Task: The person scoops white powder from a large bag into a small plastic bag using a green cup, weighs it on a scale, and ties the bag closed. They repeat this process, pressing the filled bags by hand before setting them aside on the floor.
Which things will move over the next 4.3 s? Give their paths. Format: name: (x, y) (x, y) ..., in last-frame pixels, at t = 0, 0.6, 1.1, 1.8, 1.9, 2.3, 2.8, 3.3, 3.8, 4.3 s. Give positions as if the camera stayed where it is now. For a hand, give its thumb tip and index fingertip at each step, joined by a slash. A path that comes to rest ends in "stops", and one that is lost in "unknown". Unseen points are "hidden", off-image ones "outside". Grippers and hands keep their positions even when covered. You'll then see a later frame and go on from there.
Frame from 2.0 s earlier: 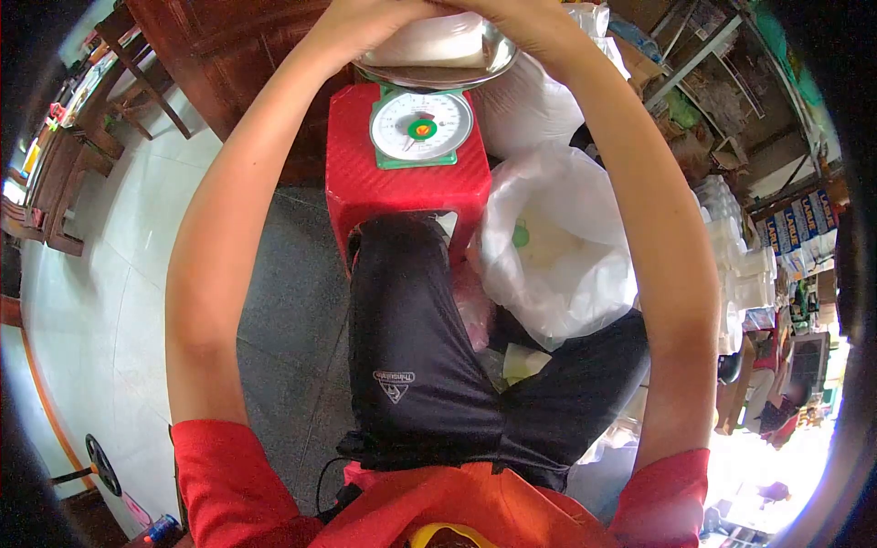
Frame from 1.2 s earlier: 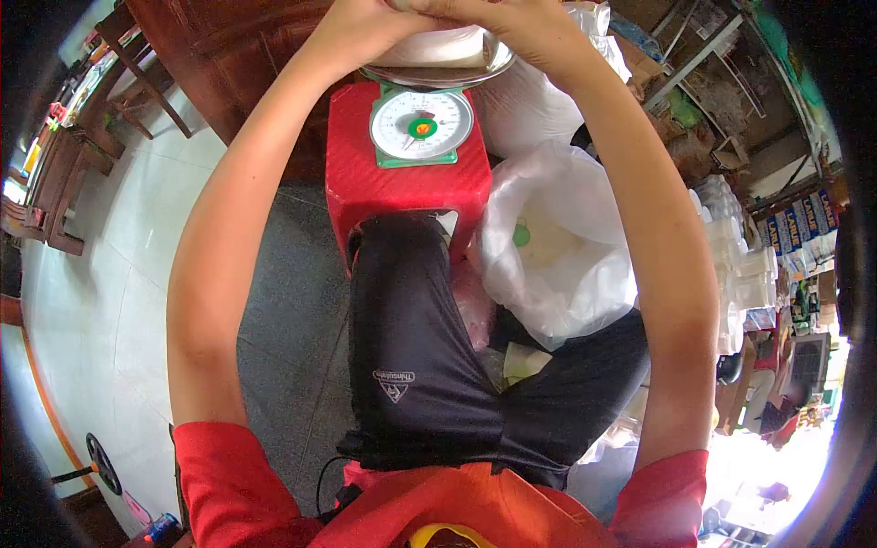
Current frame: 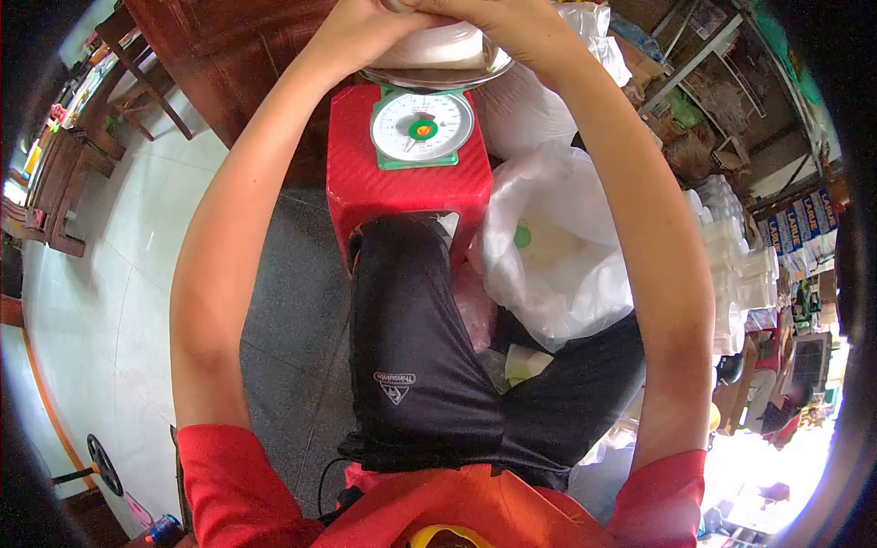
small clear plastic bag of white powder: (432, 42) (433, 43) (431, 43) (431, 44) (432, 45) (432, 45) (433, 46) (436, 33) (628, 70) (613, 243)
left hand: (445, 16)/outside (442, 21)/outside (435, 22)/outside (437, 23)/outside (437, 23)/outside (440, 22)/outside (436, 24)/outside (431, 2)/outside (661, 43)/outside (604, 241)/(596, 202)
right hand: outside outside outside (407, 1)/outside (406, 2)/outside (407, 4)/outside (405, 3)/outside outside unknown

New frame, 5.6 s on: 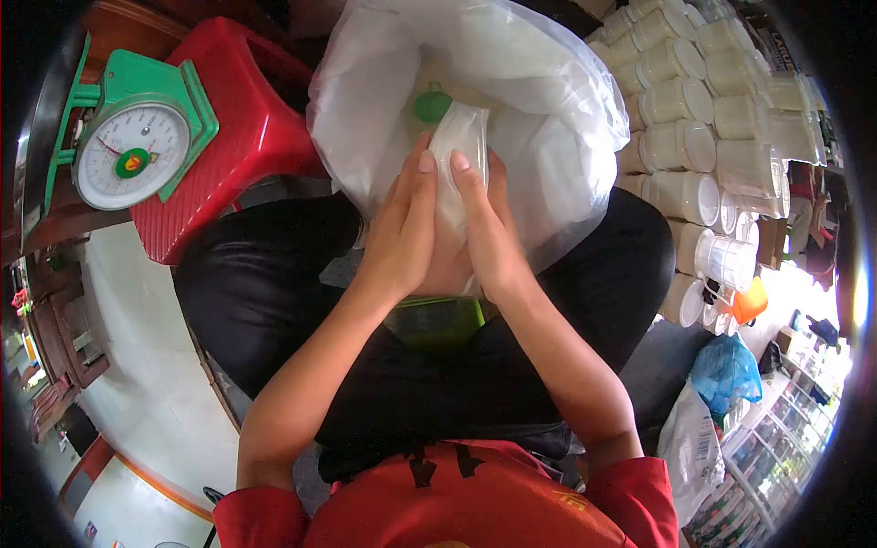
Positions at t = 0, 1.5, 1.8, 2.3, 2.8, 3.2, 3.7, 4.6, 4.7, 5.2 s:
small clear plastic bag of white powder: (458, 164) (465, 165) (465, 163) (464, 161) (464, 163) (465, 163) (457, 171) (460, 159) (456, 159) (443, 187)
left hand: (422, 161)/(424, 137) (444, 171)/(435, 134) (442, 173)/(432, 133) (440, 172)/(434, 138) (440, 174)/(438, 139) (442, 174)/(439, 139) (428, 170)/(427, 154) (398, 174)/(421, 131) (397, 179)/(421, 132) (372, 203)/(412, 134)
right hand: (462, 157)/(481, 151) (464, 163)/(497, 147) (455, 167)/(493, 143) (455, 166)/(490, 146) (460, 166)/(488, 147) (458, 166)/(489, 151) (468, 165)/(485, 150) (519, 200)/(494, 121) (510, 201)/(490, 121) (491, 273)/(508, 116)

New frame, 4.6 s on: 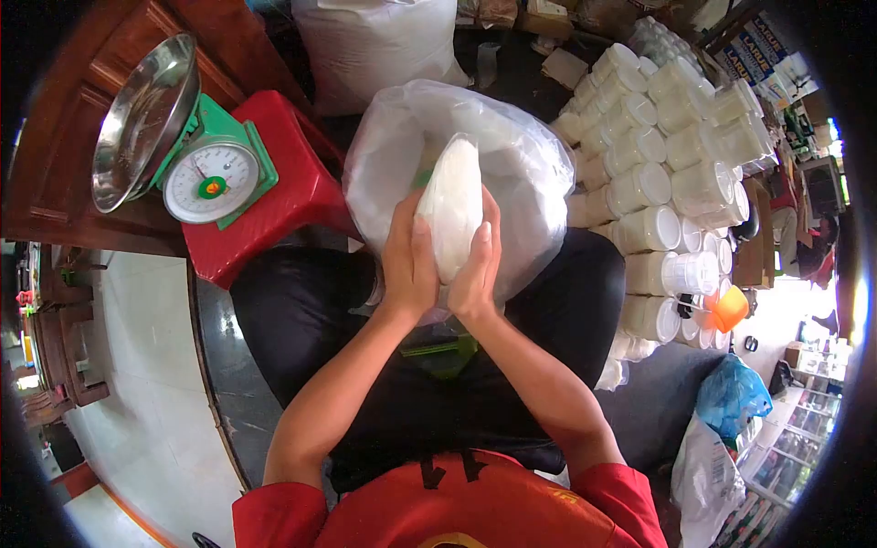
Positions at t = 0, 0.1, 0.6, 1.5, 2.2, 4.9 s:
small clear plastic bag of white powder: (452, 205) (450, 206) (442, 216) (406, 216) (42, 205) hidden
left hand: (414, 214)/(428, 191) (413, 217)/(427, 191) (400, 226)/(422, 190) (349, 243)/(382, 173) unknown
right hand: (487, 223)/(474, 182) (482, 224)/(471, 182) (468, 250)/(477, 174) (462, 244)/(458, 156) unknown

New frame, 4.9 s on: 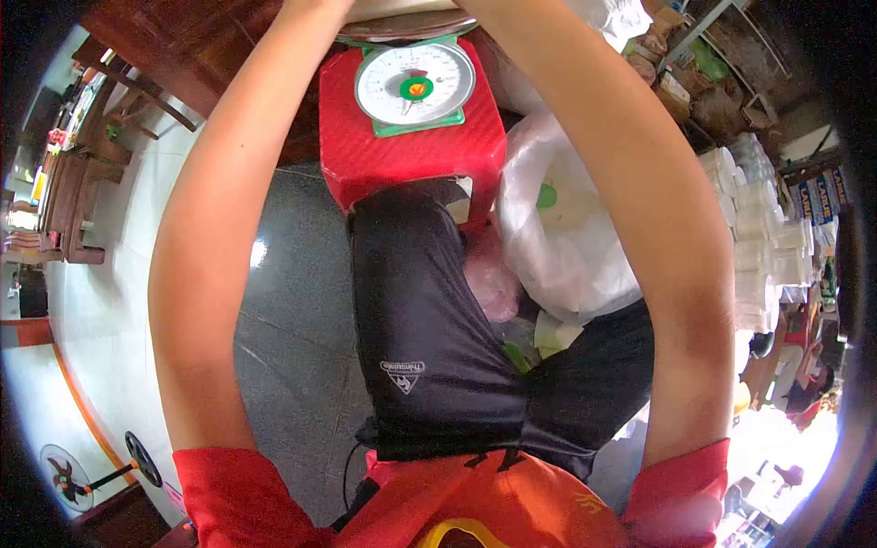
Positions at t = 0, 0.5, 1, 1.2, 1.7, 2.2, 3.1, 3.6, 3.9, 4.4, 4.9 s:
small clear plastic bag of white powder: hidden hidden outside outside hidden (670, 209) (583, 236) (583, 244) (596, 242) stops

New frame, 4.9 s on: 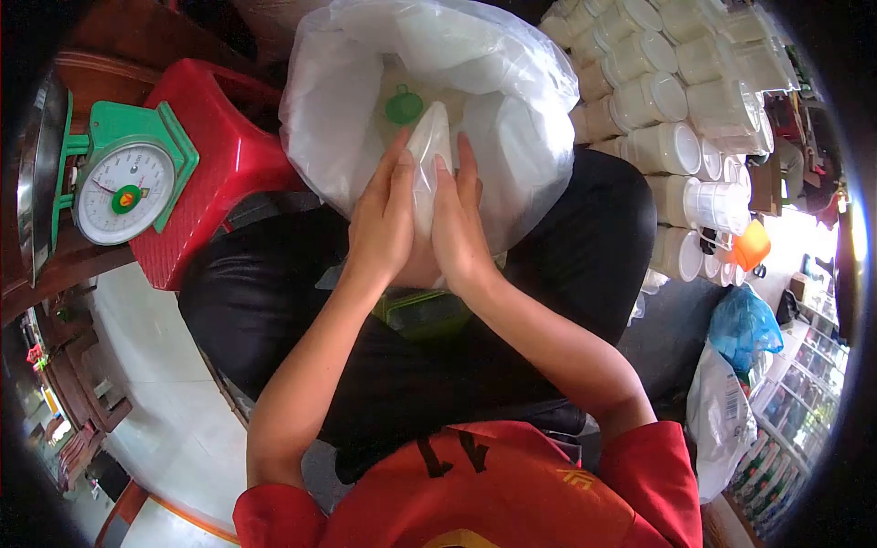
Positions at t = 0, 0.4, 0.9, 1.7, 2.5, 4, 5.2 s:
small clear plastic bag of white powder: (428, 164) (426, 164) (426, 164) (388, 174) (357, 177) (307, 172) (408, 121)
left hand: (402, 157)/(406, 138) (403, 159)/(407, 139) (400, 158)/(406, 137) (323, 190)/(369, 151) (294, 187)/(346, 145) (229, 168)/(295, 108) (379, 122)/(389, 133)

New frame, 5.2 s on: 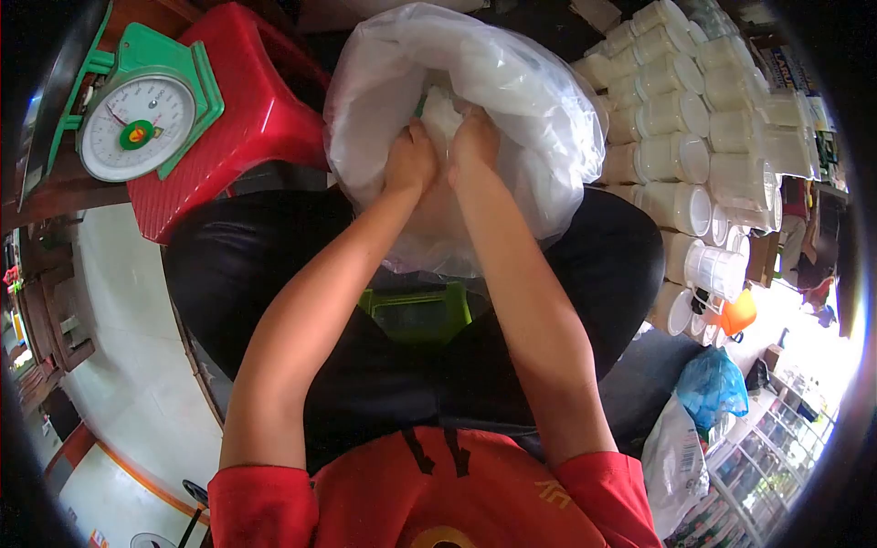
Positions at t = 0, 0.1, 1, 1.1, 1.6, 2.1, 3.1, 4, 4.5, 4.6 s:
small clear plastic bag of white powder: (441, 123) (439, 125) (445, 133) (450, 140) (450, 139) (464, 123) (508, 61) (481, 90) (480, 83) (479, 80)
left hand: (414, 117)/(418, 130) (411, 117)/(414, 131) (446, 123)/(422, 138) (434, 119)/(418, 139) (403, 109)/(410, 114) (416, 55)/(420, 65) (370, 156)/(401, 138) (473, 26)/(488, 55) (490, 21)/(484, 49) (486, 14)/(480, 43)
right hand: (472, 105)/(458, 102) (469, 103)/(452, 96) (490, 109)/(469, 103) (490, 109)/(469, 105) (495, 110)/(477, 107) (516, 83)/(500, 76) (545, 15)/(532, 25) (514, 34)/(493, 34) (523, 45)/(511, 38) (512, 43)/(520, 31)

